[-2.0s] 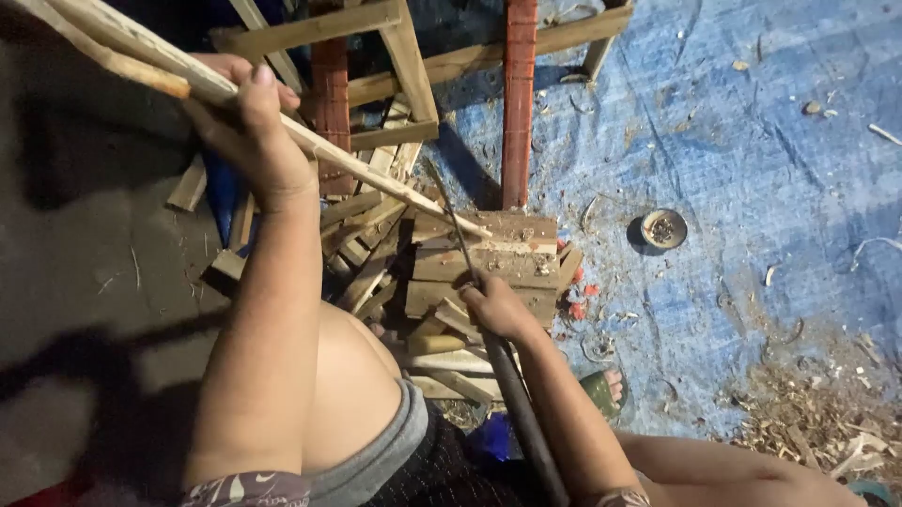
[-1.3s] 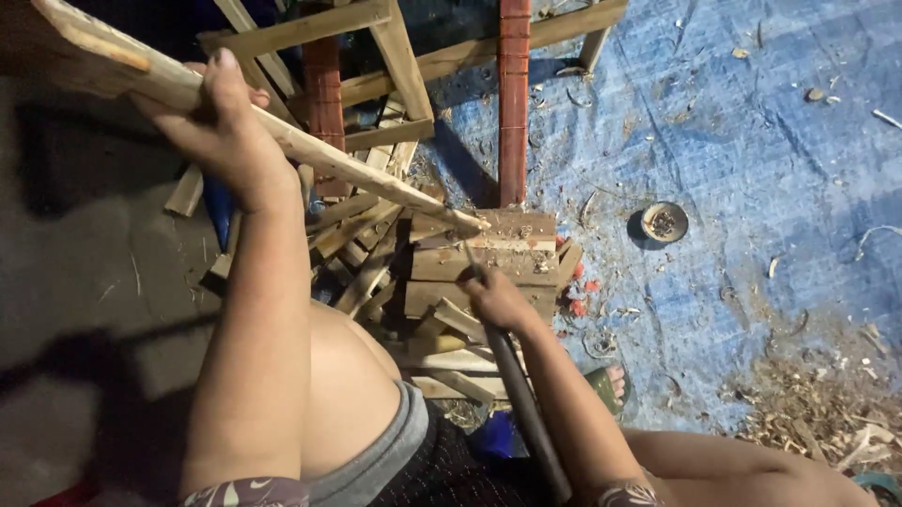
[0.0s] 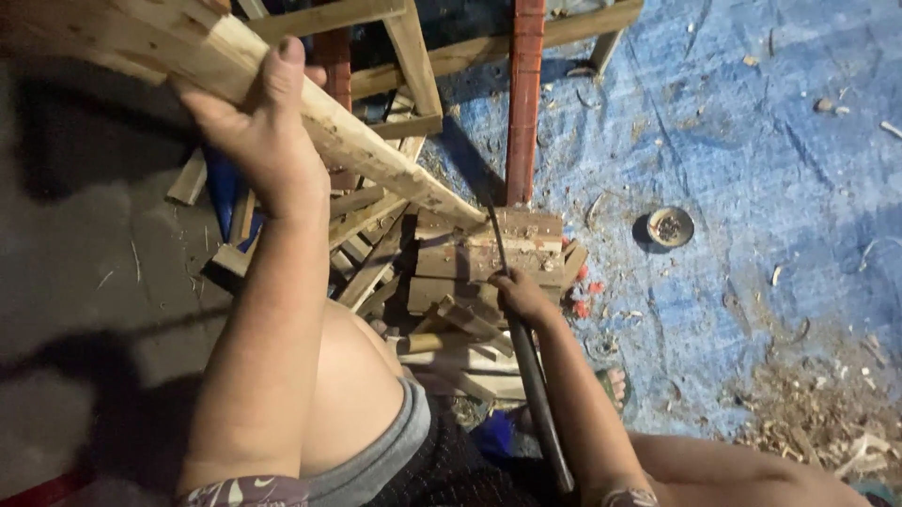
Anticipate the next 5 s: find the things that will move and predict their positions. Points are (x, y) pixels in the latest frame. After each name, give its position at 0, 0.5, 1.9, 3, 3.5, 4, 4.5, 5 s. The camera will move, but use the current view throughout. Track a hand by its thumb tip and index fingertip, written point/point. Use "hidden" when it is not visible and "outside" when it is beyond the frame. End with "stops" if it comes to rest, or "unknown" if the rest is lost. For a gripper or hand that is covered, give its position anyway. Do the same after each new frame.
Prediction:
long carved pale wooden piece: (240, 68) (254, 61) (251, 68) stops
left hand: (285, 55)/(202, 31) (310, 66)/(315, 53) (321, 76)/(323, 59) (313, 67)/(314, 45) (319, 69)/(304, 48) (309, 63)/(306, 49) (313, 62)/(306, 46) (303, 66)/(301, 49)
right hand: (493, 278)/(489, 283) (477, 290)/(477, 288) (496, 284)/(486, 281) (489, 286)/(480, 284) (483, 285)/(475, 284) stops

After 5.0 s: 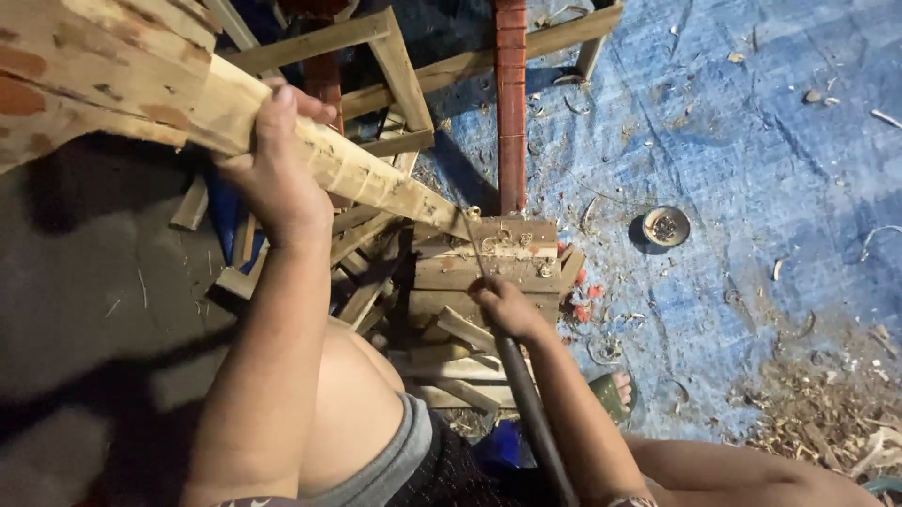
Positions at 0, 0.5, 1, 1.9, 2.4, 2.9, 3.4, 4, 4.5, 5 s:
long carved pale wooden piece: (233, 110) (239, 115) (232, 110) (232, 111) (232, 110) (237, 101) (226, 102) (221, 102) (217, 108) (198, 111)
left hand: (282, 100)/(279, 85) (286, 106)/(276, 86) (283, 100)/(275, 82) (277, 102)/(272, 83) (280, 103)/(279, 92) (283, 90)/(286, 75) (268, 95)/(286, 90) (256, 90)/(283, 99) (255, 99)/(244, 73) (252, 104)/(231, 76)

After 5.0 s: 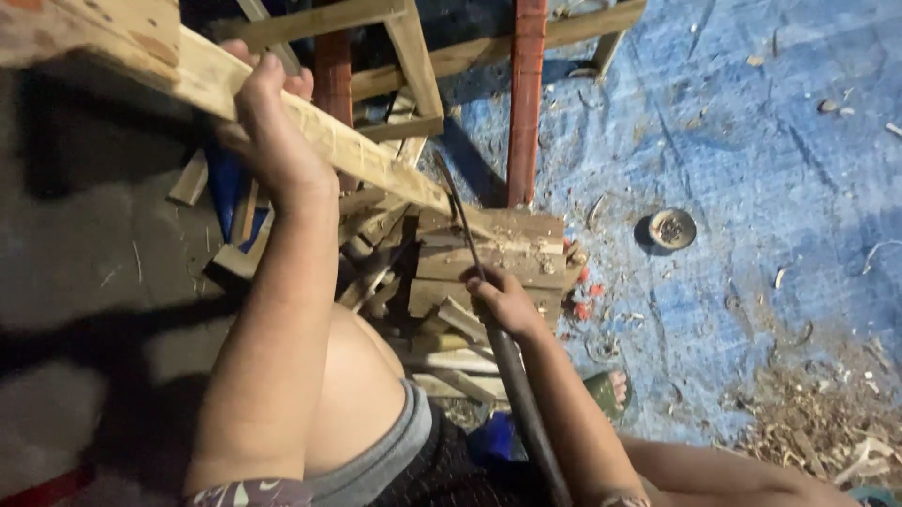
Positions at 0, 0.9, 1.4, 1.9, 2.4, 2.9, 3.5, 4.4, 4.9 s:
long carved pale wooden piece: (214, 79) (210, 84) (207, 86) (212, 77) (214, 81) (211, 79) (244, 68) (231, 76) (263, 83)
long-handled curved machete: (493, 321) (493, 327) (495, 327) (493, 322) (505, 323) (512, 329) (522, 328) (490, 324) (495, 331)
left hand: (271, 75)/(249, 44) (267, 75)/(255, 44) (259, 75)/(249, 46) (266, 73)/(254, 44) (270, 72)/(261, 47) (265, 72)/(255, 43) (258, 83)/(274, 30) (282, 89)/(275, 24) (312, 101)/(309, 51)
right hand: (474, 287)/(462, 282) (472, 295)/(460, 286) (472, 298)/(461, 291) (474, 291)/(463, 292) (487, 289)/(476, 291) (492, 291)/(483, 294) (505, 290)/(496, 292) (464, 299)/(453, 290) (468, 304)/(458, 295)

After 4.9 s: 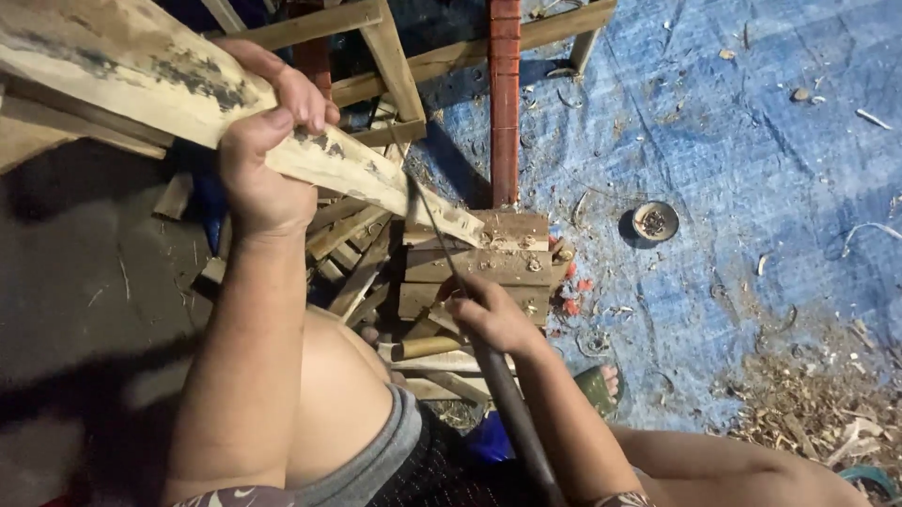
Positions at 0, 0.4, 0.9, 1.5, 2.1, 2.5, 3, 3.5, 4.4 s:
long carved pale wooden piece: (225, 101) (223, 108) (234, 106) (263, 90) (276, 96) (272, 89) (269, 92) (266, 103) (266, 111)
long-handled curved machete: (482, 335) (485, 332) (487, 328) (489, 325) (502, 324) (507, 322) (516, 320) (511, 321) (502, 326)
left hand: (278, 117)/(271, 68) (289, 137)/(285, 81) (291, 151)/(324, 104) (407, 157)/(397, 120) (394, 171)/(392, 134) (393, 172)/(391, 134) (392, 178)/(398, 139) (384, 186)/(401, 152) (371, 186)/(380, 148)
right hand: (454, 310)/(444, 301) (462, 305)/(448, 296) (466, 303)/(451, 294) (469, 297)/(453, 289) (480, 280)/(472, 290) (485, 284)/(470, 288) (498, 282)/(481, 282) (490, 281)/(475, 289) (483, 285)/(469, 288)

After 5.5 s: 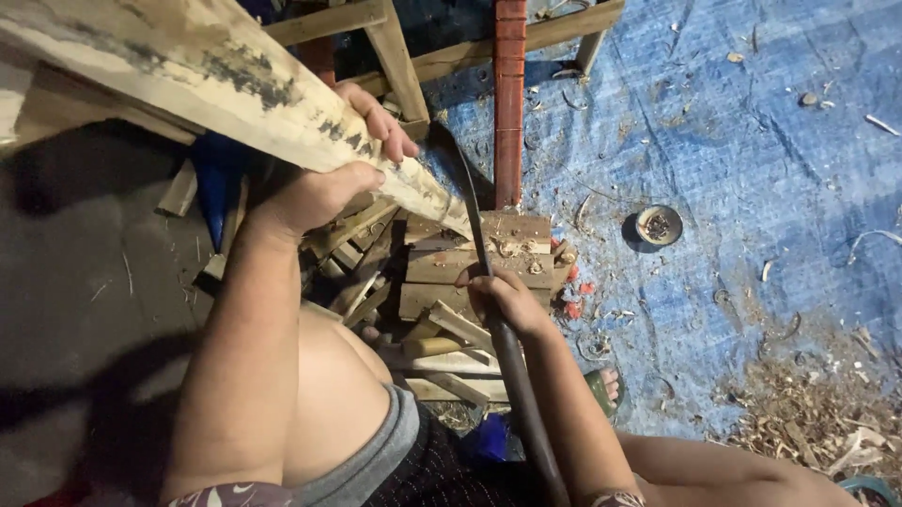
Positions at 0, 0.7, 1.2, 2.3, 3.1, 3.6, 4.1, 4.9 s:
long carved pale wooden piece: (251, 96) (258, 95) (253, 98) (222, 91) (240, 98) (267, 86) (276, 92) (269, 85)
long-handled curved machete: (499, 321) (500, 320) (507, 330) (482, 331) (488, 326) stops
left hand: (368, 173)/(377, 137) (368, 174)/(376, 137) (366, 177)/(371, 136) (284, 115)/(254, 65) (291, 122)/(270, 70) (315, 121)/(299, 64) (317, 118)/(303, 68) (318, 116)/(304, 57)
right hand: (481, 284)/(461, 284) (481, 283)/(471, 287) (493, 289)/(482, 297) (465, 310)/(484, 289) (473, 261)/(453, 231) (493, 261)/(514, 218) (498, 295)/(502, 261) (594, 282)/(594, 288)

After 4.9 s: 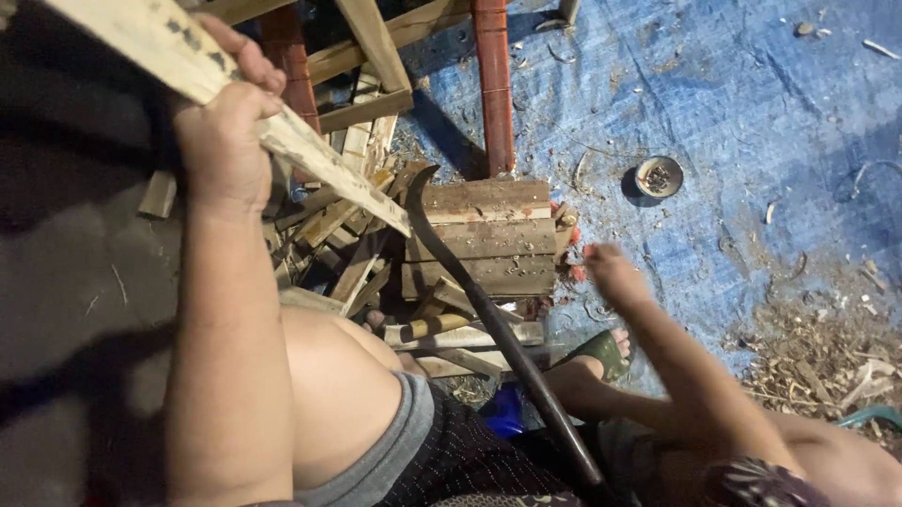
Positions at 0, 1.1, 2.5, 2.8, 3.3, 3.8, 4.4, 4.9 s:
long carved pale wooden piece: (204, 73) (217, 63) (186, 47) (199, 54) (207, 55) (210, 63) (229, 71) (221, 81)
left hand: (267, 104)/(239, 38) (282, 100)/(258, 46) (333, 125)/(312, 83) (333, 125)/(310, 83) (326, 121)/(301, 77) (329, 128)/(312, 81) (339, 143)/(329, 95) (347, 157)/(345, 114)
right hand: (589, 255)/(589, 262) (541, 274)/(530, 260) (469, 300)/(438, 281) (460, 285)/(445, 284) (466, 281)/(453, 278) (466, 279)/(455, 276) (459, 284)/(456, 286) (463, 280)/(445, 275)

